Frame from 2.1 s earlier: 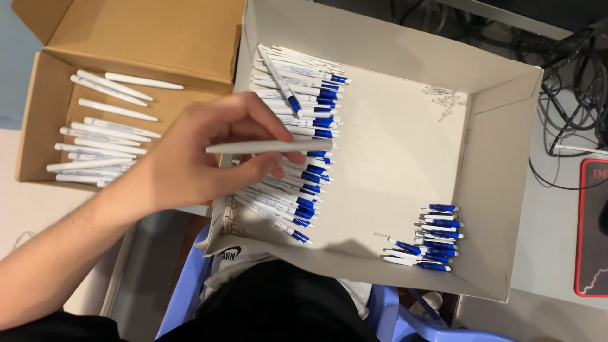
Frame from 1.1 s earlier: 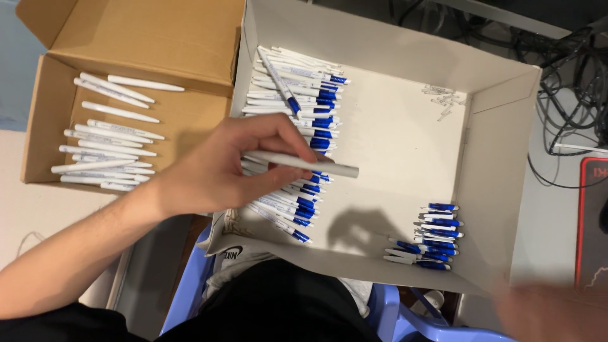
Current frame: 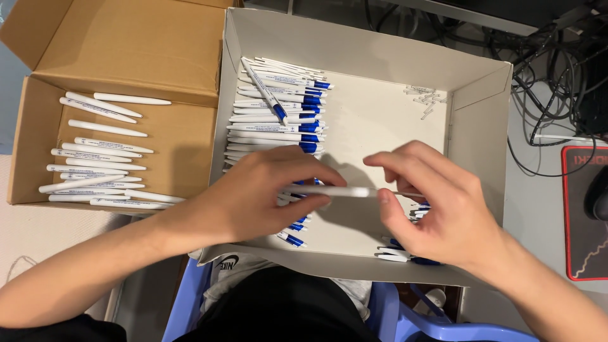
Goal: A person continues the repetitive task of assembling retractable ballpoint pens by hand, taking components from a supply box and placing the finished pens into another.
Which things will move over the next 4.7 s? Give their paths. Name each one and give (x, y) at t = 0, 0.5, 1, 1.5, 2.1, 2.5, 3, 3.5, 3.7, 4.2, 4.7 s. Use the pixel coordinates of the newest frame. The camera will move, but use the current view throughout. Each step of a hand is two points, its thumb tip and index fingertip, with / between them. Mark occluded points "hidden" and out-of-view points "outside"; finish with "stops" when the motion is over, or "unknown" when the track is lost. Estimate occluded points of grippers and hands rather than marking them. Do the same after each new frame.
white pen barrel: (321, 191) (318, 163) (277, 123) (277, 220) (308, 195) (242, 167) (244, 164) (246, 167) (247, 167) (247, 169) (258, 196)
blue pen top with white clip: hidden hidden hidden hidden (348, 209) (276, 174) (271, 167) (272, 169) (271, 169) (271, 171) (287, 196)
left hand: (328, 200)/(343, 186) (311, 179)/(332, 162) (277, 146)/(281, 146) (258, 214)/(254, 217) (317, 236)/(327, 190) (276, 190)/(273, 168) (271, 183)/(254, 162) (271, 186)/(251, 169) (270, 185)/(249, 171) (269, 188)/(254, 167) (280, 203)/(263, 196)
right hand: (381, 187)/(370, 165) (397, 198)/(393, 200) (391, 236)/(399, 239) (395, 252)/(400, 246) (359, 219)/(356, 210) (301, 232)/(304, 229) (260, 253)/(252, 256) (259, 258)/(245, 258) (250, 266)/(233, 263) (265, 255)/(271, 255) (367, 250)/(366, 248)

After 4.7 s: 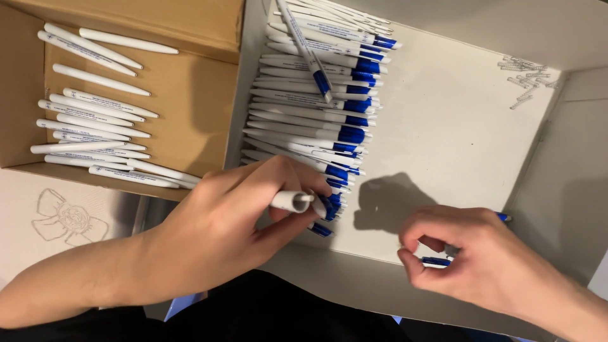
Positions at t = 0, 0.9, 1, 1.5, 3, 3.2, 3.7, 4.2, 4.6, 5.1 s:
white pen barrel: (285, 200) (369, 190) (380, 194) (389, 195) (405, 208) (401, 208) (389, 176) (383, 189) (378, 191) (386, 203)
blue pen top with white clip: (325, 206) (399, 209) (404, 211) (397, 208) (404, 216) (422, 212) (467, 201) (448, 207) (441, 213) (428, 215)
small beige pen plunger: (401, 248) (429, 215) (429, 211) hidden hidden hidden hidden hidden hidden hidden
left hand: (314, 211)/(293, 204) (386, 225)/(398, 176) (390, 227)/(401, 181) (387, 218)/(379, 192) (393, 228)/(388, 204) (399, 226)/(392, 203) (384, 195)/(389, 172) (370, 196)/(396, 172) (369, 199)/(382, 181) (369, 204)/(384, 191)
right hand: (408, 263)/(409, 264) (432, 228)/(450, 206) (430, 224)/(439, 213) (426, 218)/(426, 204) (412, 222)/(418, 199) (410, 222)/(413, 201) (459, 207)/(451, 191) (435, 213)/(438, 194) (427, 220)/(428, 199) (416, 231)/(414, 202)

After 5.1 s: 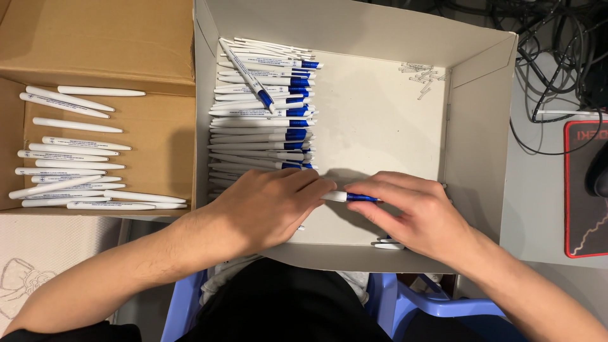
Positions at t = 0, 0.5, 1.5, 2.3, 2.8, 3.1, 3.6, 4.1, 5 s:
white pen barrel: (328, 196) (328, 194) (332, 192) (337, 175) (338, 169) (349, 176) (320, 171) (309, 155) hidden
blue pen top with white clip: (361, 198) (356, 196) (355, 193) (361, 177) (368, 173) (372, 187) (355, 178) (338, 157) hidden
left hand: (316, 200)/(326, 187) (328, 197)/(333, 184) (329, 197)/(340, 180) (333, 184)/(351, 159) (285, 170)/(348, 146) (311, 164)/(344, 161) (301, 172)/(314, 176) (287, 148)/(296, 151) (240, 124)/(253, 143)
right hand: (352, 211)/(346, 189) (354, 211)/(353, 192) (357, 209)/(357, 189) (372, 176)/(379, 200) (373, 162)/(389, 194) (363, 164)/(386, 205) (349, 182)/(378, 196) (361, 118)/(356, 167) (294, 51)/(307, 62)

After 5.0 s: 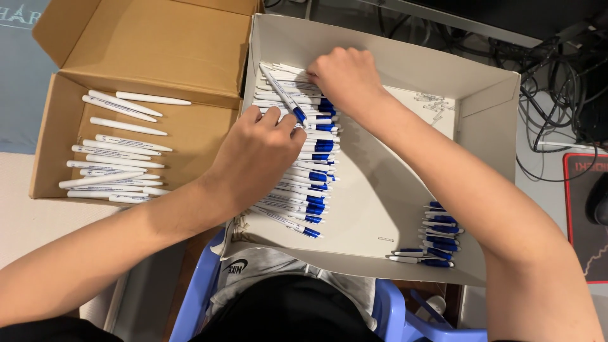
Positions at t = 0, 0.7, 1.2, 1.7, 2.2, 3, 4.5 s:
bunch of white ink refills: (302, 72) (364, 88) (425, 92) (425, 92) (383, 83) (404, 106) (431, 137)
pile of blue and white pens: (302, 160) (302, 160) (298, 155) (296, 152) (299, 149) (308, 135) (313, 152)
left hand: (270, 132)/(280, 150) (277, 138)/(285, 146) (297, 181)/(301, 115) (296, 174)/(309, 109) (269, 214)/(352, 157) (278, 180)/(335, 131) (275, 154)/(271, 148)
right hand: (316, 75)/(327, 85) (399, 95)/(407, 102) (321, 65)/(325, 77) (356, 72)/(358, 81) (378, 81)/(382, 86) (394, 111)/(402, 100) (401, 269)/(408, 261)

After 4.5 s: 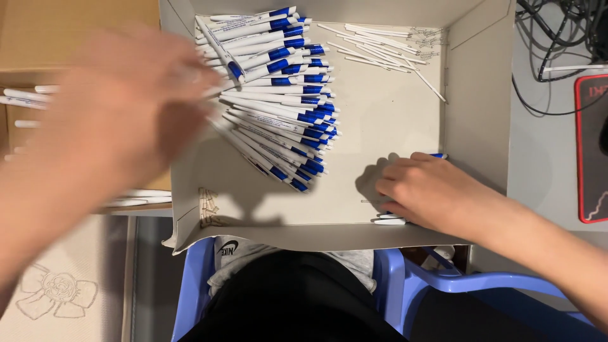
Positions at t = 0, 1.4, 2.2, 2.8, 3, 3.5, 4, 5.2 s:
white pen barrel: hidden (82, 63) (287, 85) (273, 71) (276, 72) (286, 77) (297, 86) (295, 87)
thin white ink refill: (426, 82) (434, 51) (353, 72) (323, 53) (325, 56) (338, 66) (351, 78) (355, 80)
left hand: (212, 96)/(210, 91) (100, 72)/(106, 52) (303, 79)/(312, 78) (281, 70)/(290, 66) (283, 77)/(292, 69) (292, 85)/(302, 76) (301, 92)/(308, 88) (300, 88)/(306, 88)
right hand: (385, 208)/(392, 199) (442, 73)/(452, 78) (374, 42)/(366, 56) (438, 33)/(431, 42) (426, 35)/(431, 39) (417, 47)/(419, 35) (402, 82)/(402, 76) (402, 81)/(398, 79)

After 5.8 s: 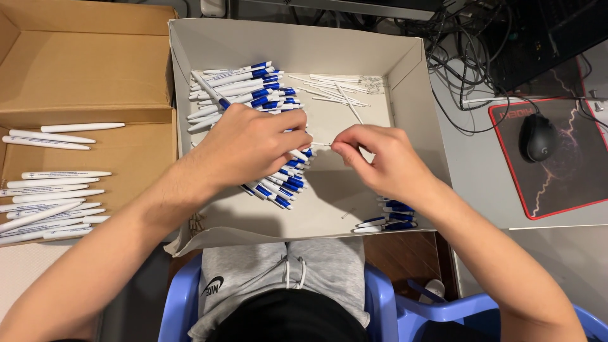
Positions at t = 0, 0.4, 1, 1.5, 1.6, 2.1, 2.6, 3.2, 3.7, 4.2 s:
white pen barrel: (289, 151) (294, 134) (288, 100) (300, 117) (301, 118) (309, 133) (316, 140) (50, 117) (58, 154) (88, 163)
thin white ink refill: (320, 144) (341, 131) hidden hidden hidden hidden hidden hidden hidden hidden
left hand: (288, 149)/(294, 148) (311, 137)/(312, 138) (304, 87)/(320, 84) (294, 125)/(299, 107) (293, 123)/(298, 107) (304, 140)/(306, 130) (309, 150)/(316, 149) (92, 153)/(67, 148) (97, 192)/(72, 181) (139, 192)/(88, 196)
right hand: (338, 141)/(335, 151) (341, 138)/(329, 133) (368, 109)/(356, 118) (364, 123)/(334, 101) (365, 125)/(336, 105) (376, 145)/(330, 104) (320, 122)/(307, 93) (267, 232)/(259, 224) (260, 224)/(262, 230) (241, 237)/(244, 235)

